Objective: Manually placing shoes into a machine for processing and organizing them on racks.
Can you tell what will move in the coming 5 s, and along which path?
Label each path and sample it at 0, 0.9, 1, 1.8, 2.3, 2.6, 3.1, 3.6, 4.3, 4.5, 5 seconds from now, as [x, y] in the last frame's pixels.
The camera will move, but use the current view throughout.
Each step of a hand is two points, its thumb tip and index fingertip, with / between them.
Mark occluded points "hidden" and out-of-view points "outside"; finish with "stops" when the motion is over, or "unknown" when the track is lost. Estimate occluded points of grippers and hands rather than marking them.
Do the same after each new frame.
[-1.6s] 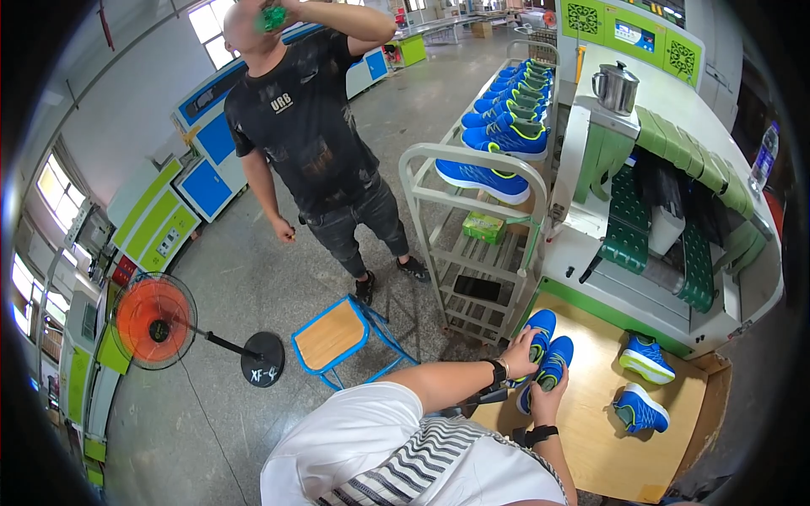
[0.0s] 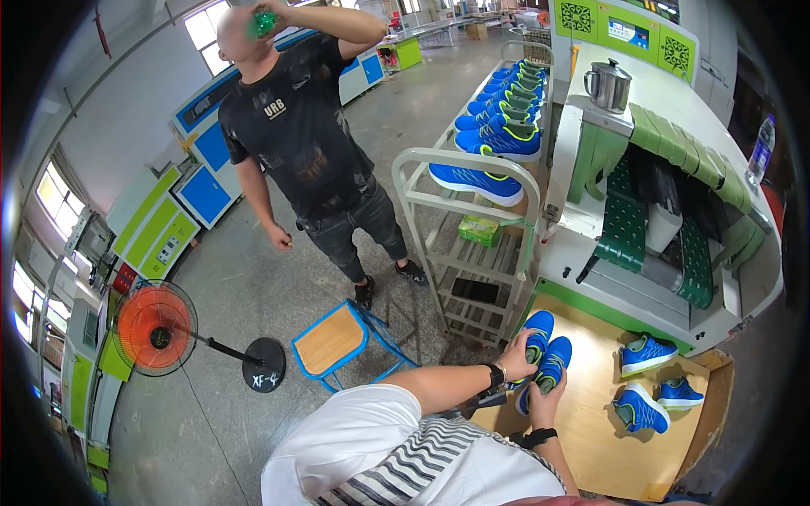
blue sneaker with green trim: [535, 338] [633, 243] [635, 229] [630, 196] stops
blue sneaker with green trim: [551, 367] [716, 248] [718, 245] [678, 208] stops
blue sneaker with green trim: [647, 354] [647, 354] [647, 354] [652, 357] [549, 368] [555, 344] [553, 354] stops
blue sneaker with green trim: [642, 409] [642, 409] [642, 409] [642, 409] [642, 409] [641, 406] [628, 415] [610, 409] [612, 409] [611, 404] [589, 407]
blue sneaker with green trim: hidden hidden hidden hidden [596, 358] [596, 358] [596, 358] [589, 364] [585, 398] [590, 381] [575, 380]
left hand: [534, 368]/[532, 330] [632, 269]/[624, 222] [637, 256]/[623, 207] [538, 361]/[547, 341] [550, 376]/[548, 337] [549, 370]/[545, 328] [541, 386]/[547, 348] [585, 393]/[574, 373] [568, 404]/[578, 389] [584, 408]/[582, 379] [559, 412]/[578, 379]
right hand: [532, 388]/[564, 369] [707, 287]/[728, 277] [710, 276]/[731, 265] [614, 366]/[641, 349] [573, 424]/[592, 414] [625, 389]/[644, 385] [615, 436]/[635, 435] [600, 426]/[613, 429] [605, 429]/[615, 433] [589, 422]/[611, 424] [567, 427]/[594, 423]

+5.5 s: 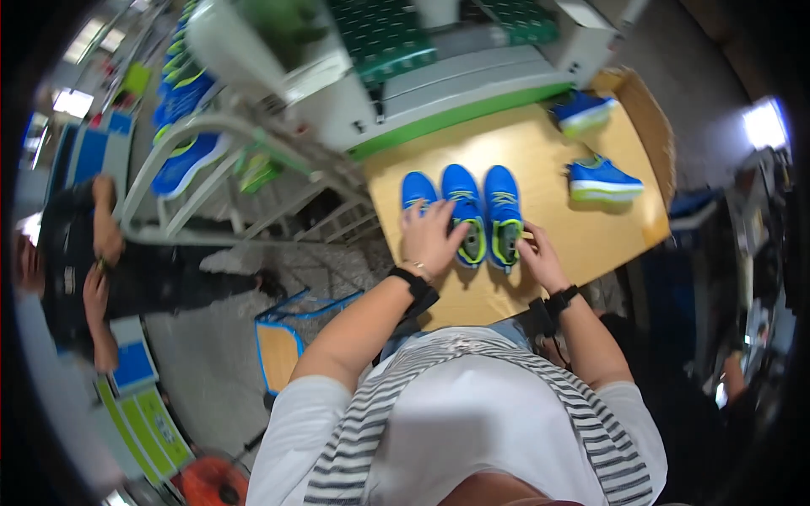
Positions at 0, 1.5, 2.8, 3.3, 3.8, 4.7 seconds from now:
blue sneaker with green trim: [502, 216] [507, 219] [503, 213] outside outside outside
blue sneaker with green trim: [602, 181] [603, 180] [359, 22] [166, 67] stops
blue sneaker with green trim: hidden hidden [538, 131] [538, 131] [540, 151] [504, 214]
left hand: [466, 227]/[452, 203] [475, 228]/[463, 208] [374, 41]/[423, 45] [446, 167]/[442, 153] [474, 239]/[473, 205] [478, 223]/[472, 209]
right hand: [514, 245]/[522, 222] [604, 173]/[625, 171] [495, 248]/[523, 210] [569, 72]/[591, 45] [547, 141]/[558, 130] [491, 165]/[493, 156]

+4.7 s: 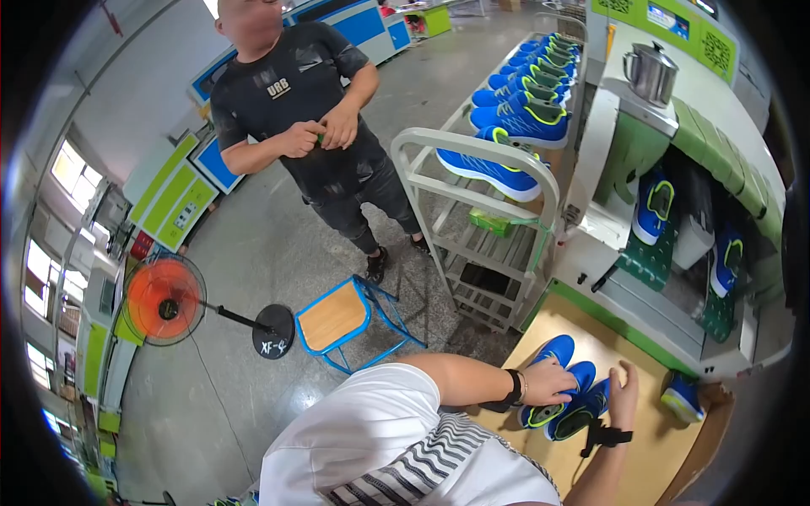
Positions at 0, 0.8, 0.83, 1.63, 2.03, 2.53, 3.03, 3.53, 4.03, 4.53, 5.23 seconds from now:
blue sneaker with green trim: [582, 410] [605, 394] [605, 394] [606, 392] [608, 392] [607, 392] [607, 391] [608, 390] [604, 392] [590, 406] [590, 406]
blue sneaker with green trim: hidden hidden hidden hidden hidden hidden hidden [611, 454] [611, 454] [611, 454] [606, 439]
left hand: [567, 400]/[573, 388] [571, 394]/[573, 382] [571, 393]/[573, 381] [571, 393]/[572, 382] [571, 393]/[572, 382] [571, 393]/[572, 382] [570, 392]/[571, 381] [572, 392]/[572, 381] [567, 394]/[563, 384] [563, 393]/[567, 381] [584, 414]/[633, 421]
right hand: [611, 375]/[617, 369] [587, 378]/[587, 382] [587, 378]/[588, 382] [586, 378]/[587, 382] [589, 379]/[590, 383] [588, 378]/[588, 384] [587, 378]/[588, 383] [588, 377]/[588, 382] [582, 381]/[584, 387] [617, 408]/[634, 403] [649, 441]/[646, 422]

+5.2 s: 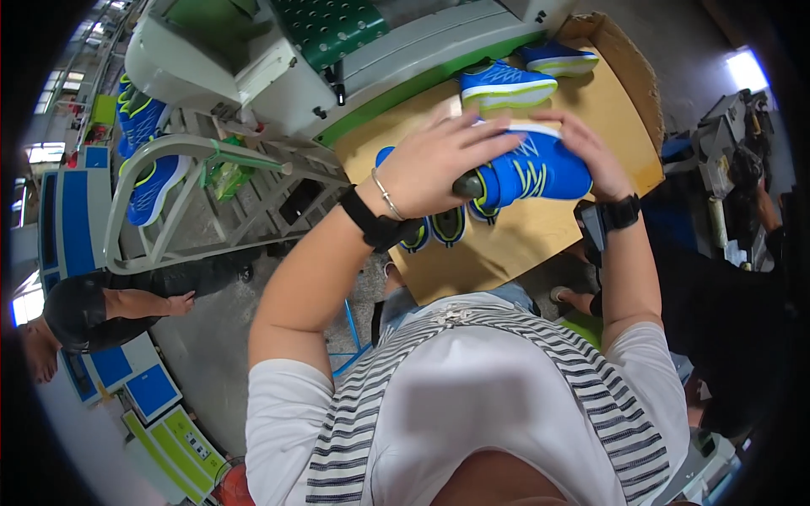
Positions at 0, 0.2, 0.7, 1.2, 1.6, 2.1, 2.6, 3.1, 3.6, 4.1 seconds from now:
blue sneaker with green trim: [445, 220] [445, 220] [445, 220] [445, 220] [445, 220] [445, 220] [454, 184] outside outside outside
blue sneaker with green trim: [482, 206] [482, 206] [494, 62] outside outside outside outside outside hidden hidden
blue sneaker with green trim: [506, 86] [506, 86] [506, 86] [506, 86] [498, 85] [420, 146] [336, 17] [351, 7] [333, 12] [333, 12]
blue sneaker with green trim: [525, 171] [460, 88] outside outside outside outside outside outside outside hidden
blue sneaker with green trim: hidden hidden hidden [568, 112] [568, 112] [568, 112] [568, 112] [568, 112] [594, 140] [449, 185]
left hand: [468, 188]/[516, 138] [440, 129]/[420, 74] [364, 7]/[302, 4] [445, 181]/[432, 161] [452, 180]/[439, 178] [423, 152]/[408, 109] [387, 27]/[317, 11] [392, 16]/[314, 5] [390, 186]/[366, 142] [369, 179]/[368, 166]
right hand: [562, 129]/[537, 118] [522, 147]/[529, 126] [529, 109]/[554, 77] outside [524, 103]/[526, 62] [456, 154]/[481, 100] [470, 203]/[486, 165] outside [576, 133]/[604, 126] [458, 208]/[469, 164]

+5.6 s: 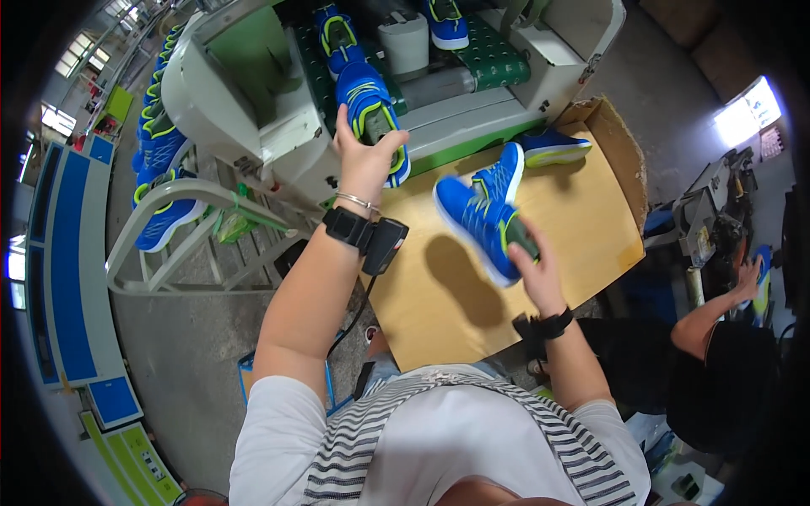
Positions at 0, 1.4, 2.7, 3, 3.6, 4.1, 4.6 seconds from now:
blue sneaker with green trim: [371, 120] [344, 27] stops
blue sneaker with green trim: [482, 228] [451, 17] [451, 17] [451, 17] [451, 17] [451, 17] hidden
blue sneaker with green trim: [501, 175] [426, 243] [408, 266] [408, 266] [451, 218] [493, 47] [481, 52]
blue sneaker with green trim: hidden [553, 176] [450, 242] [395, 224] [363, 120] [368, 104] [367, 78]
left hand: [405, 134]/[342, 108] [424, 246]/[400, 221] [394, 290]/[365, 261] [428, 255]/[371, 212] [391, 123]/[336, 102] [383, 91]/[335, 71] [405, 202]/[386, 161]
right hand: [512, 248]/[520, 220] [438, 284]/[454, 230] [447, 277]/[467, 234] [421, 302]/[431, 229] [467, 237]/[489, 203] [495, 61]/[517, 42] [440, 252]/[445, 223]

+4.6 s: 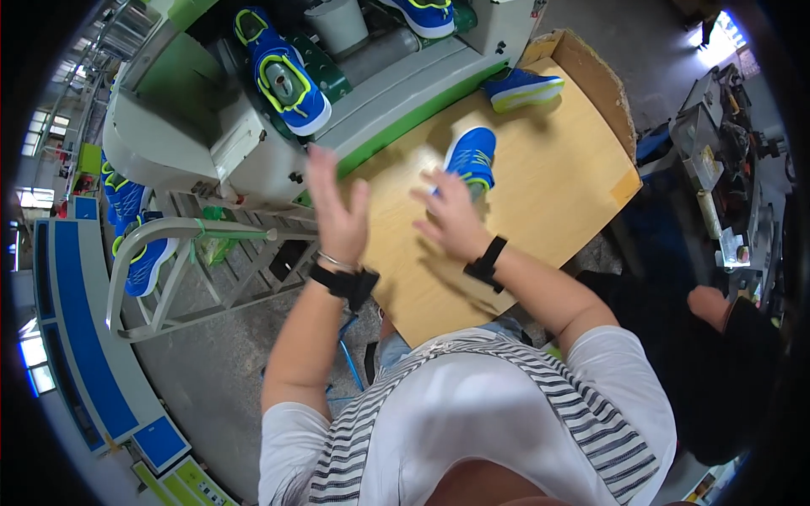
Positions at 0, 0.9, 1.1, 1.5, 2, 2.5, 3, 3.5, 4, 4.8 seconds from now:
blue sneaker with green trim: [523, 90] [523, 90] [529, 109] [489, 142] [408, 219] [422, 10] outside stops
blue sneaker with green trim: [470, 162] [470, 162] [470, 162] [370, 250] [366, 232] [292, 94] [275, 91] [260, 79] stops
blue sneaker with green trim: hidden hidden hidden hidden hidden [445, 143] [445, 143] [390, 217] [417, 239] [417, 239]
left hand: [364, 184]/[333, 148] [378, 291]/[355, 263] [374, 303]/[349, 276] [416, 280]/[357, 253] [379, 244]/[338, 214] [328, 107]/[271, 80] [318, 84]/[244, 76] [379, 255]/[354, 228] [380, 243]/[357, 216] [395, 226]/[374, 190]
right hand: [418, 224]/[415, 193] [500, 126]/[509, 102] [526, 130]/[552, 125] [495, 153]/[522, 125] [443, 223]/[452, 177] [435, 14]/outside [444, 36]/[454, 19] [412, 245]/[419, 205] [434, 288]/[453, 256] [453, 385]/[456, 384]

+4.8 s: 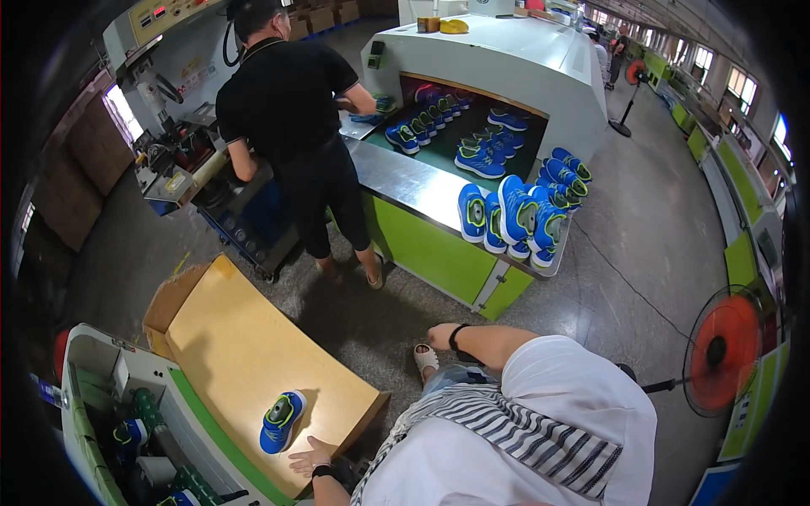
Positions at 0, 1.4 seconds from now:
right hand: [431, 347]/[434, 342] [458, 360]/[459, 354]

